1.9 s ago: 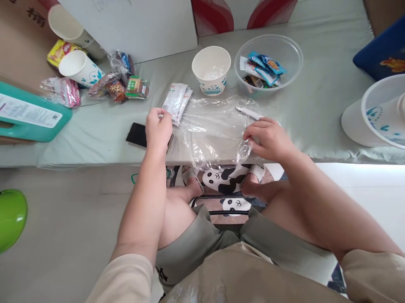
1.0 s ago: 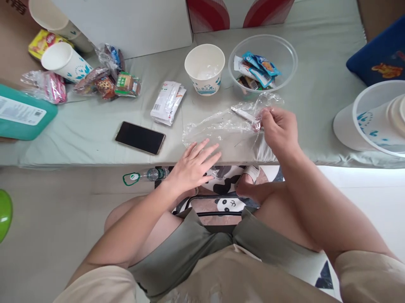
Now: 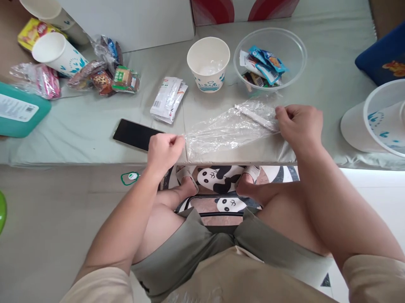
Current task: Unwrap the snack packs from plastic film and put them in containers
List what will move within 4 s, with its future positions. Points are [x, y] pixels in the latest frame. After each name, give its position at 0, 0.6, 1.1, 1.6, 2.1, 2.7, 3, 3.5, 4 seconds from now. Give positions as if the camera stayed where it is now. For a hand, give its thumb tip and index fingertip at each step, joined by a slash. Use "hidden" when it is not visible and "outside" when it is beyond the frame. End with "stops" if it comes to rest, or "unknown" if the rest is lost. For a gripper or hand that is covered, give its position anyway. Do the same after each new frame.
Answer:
clear plastic film: [233, 128] [231, 131] [228, 129] [233, 130] [233, 128] [231, 133] [236, 134] [226, 134] [224, 153]
left hand: [180, 139]/[183, 148] [188, 134]/[189, 132] [179, 126]/[179, 126] [195, 137]/[194, 131] [186, 138]/[190, 130] [187, 136]/[189, 133] [208, 147]/[208, 140] [200, 155]/[213, 143] [193, 156]/[213, 151]

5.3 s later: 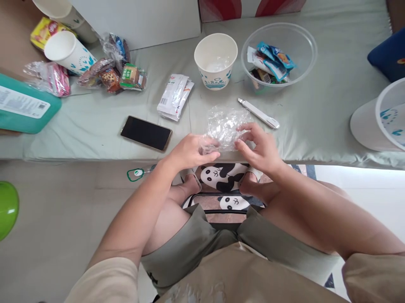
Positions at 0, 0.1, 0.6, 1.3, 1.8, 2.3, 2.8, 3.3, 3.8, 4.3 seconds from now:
clear plastic film: [226, 129] [226, 128] [225, 129] [228, 130] [226, 122] [226, 128] [226, 131] [219, 133] [217, 145] [228, 134]
left hand: [218, 152]/[218, 152] [218, 148]/[218, 154] [211, 139]/[205, 155] [211, 136]/[199, 150] [219, 142]/[219, 130] [221, 155]/[222, 142] [210, 135]/[211, 128] [203, 133]/[205, 122] [196, 115]/[201, 123] [231, 134]/[225, 129]
right hand: [236, 142]/[236, 132] [236, 141]/[239, 126] [243, 134]/[248, 114] [249, 135]/[247, 122] [221, 158]/[220, 133] [237, 141]/[231, 141] [240, 133]/[236, 121] [231, 134]/[223, 129] [222, 146]/[222, 150] [228, 133]/[232, 133]

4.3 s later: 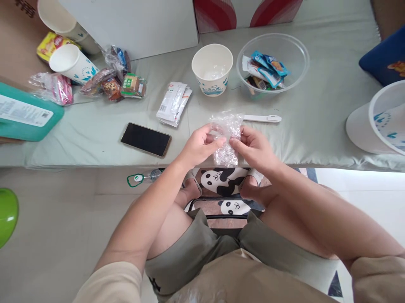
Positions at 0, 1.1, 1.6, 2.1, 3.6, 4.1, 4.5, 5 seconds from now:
clear plastic film: [226, 140] [232, 108] [222, 89] [213, 73] stops
clear plastic film: [174, 104] [174, 104] [174, 104] [173, 92] [198, 110] [207, 107] [207, 107] [213, 109]
bunch of white snack packs: [174, 104] [174, 104] [174, 104] [172, 93] [196, 109] [206, 107] [208, 106] [212, 111]
white utility knife: [258, 119] [258, 119] [258, 119] [258, 119] [253, 121] [238, 122] [226, 122] [232, 120]
left hand: [228, 140]/[223, 135] [208, 112]/[205, 104] [210, 106]/[207, 107] [154, 96]/[151, 98] [192, 102]/[191, 102] [211, 118]/[204, 104] [217, 126]/[191, 93] [218, 131]/[212, 106]
right hand: [225, 139]/[230, 139] [229, 111]/[236, 103] [207, 64]/[205, 69] [173, 125]/[161, 115] [239, 120]/[243, 118] unknown

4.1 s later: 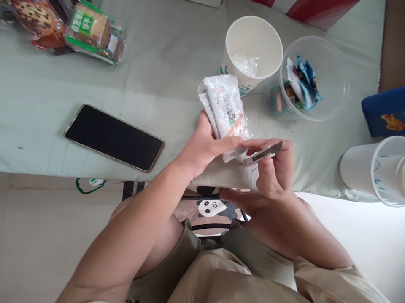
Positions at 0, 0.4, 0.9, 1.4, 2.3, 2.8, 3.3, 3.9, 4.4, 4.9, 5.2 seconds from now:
clear plastic film: [227, 114] [229, 114] [232, 117] [229, 105] [219, 114] [220, 125] [220, 138] [229, 134] [232, 136] [240, 138] [241, 152]
bunch of white snack packs: [225, 112] [228, 112] [231, 118] [228, 107] [219, 113] [219, 122] [217, 134] [237, 138] [242, 137] [252, 141] [254, 148]
white utility knife: [265, 144] [257, 146] [263, 143] [253, 153] [274, 132] stops
black smartphone: [115, 138] [115, 138] [115, 138] [115, 138] [115, 138] [115, 138] [115, 138] [115, 138] [115, 138] [115, 138] [104, 136]
left hand: [244, 138]/[226, 109] [241, 146]/[216, 90] [237, 150]/[239, 118] [239, 143]/[237, 112] [220, 119]/[219, 100] [212, 125]/[206, 90] [217, 134]/[210, 108] [173, 99]/[172, 112] [208, 116]/[200, 117] [208, 107]/[205, 120] [193, 163]/[188, 174]

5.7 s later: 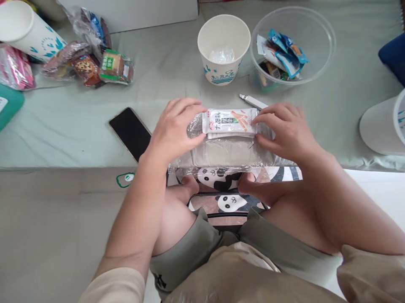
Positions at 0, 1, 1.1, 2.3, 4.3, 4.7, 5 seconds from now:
clear plastic film: [228, 141] [230, 119] [230, 118] [228, 128] stops
bunch of white snack packs: [230, 123] [227, 128] [227, 128] [224, 130] [303, 28] [278, 39] [274, 40]
left hand: [201, 130]/[205, 117] [184, 76]/[171, 93] [185, 75]/[169, 90] [208, 106]/[215, 97] [214, 100]/[219, 101] [215, 101]/[219, 102] unknown
right hand: [258, 133]/[252, 126] [311, 61]/[304, 78] [315, 60]/[307, 77] [228, 141]/[225, 116] [290, 25]/[297, 18] [268, 52]/[275, 20] [265, 73]/[263, 40]

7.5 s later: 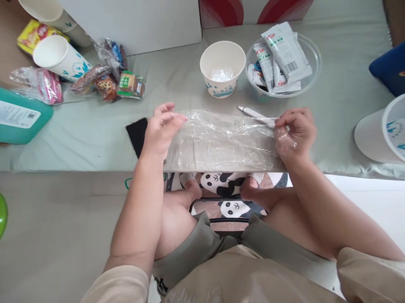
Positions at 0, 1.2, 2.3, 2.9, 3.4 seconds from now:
clear plastic film: [228, 141] [226, 151] [225, 145] [223, 141] [217, 140]
left hand: [184, 113]/[183, 123] [161, 117]/[175, 126] [179, 126]/[176, 123] [188, 137]/[180, 112] unknown
right hand: [275, 126]/[275, 129] [271, 132]/[271, 126] [271, 129]/[268, 134] [268, 130]/[263, 135] [278, 135]/[269, 129]

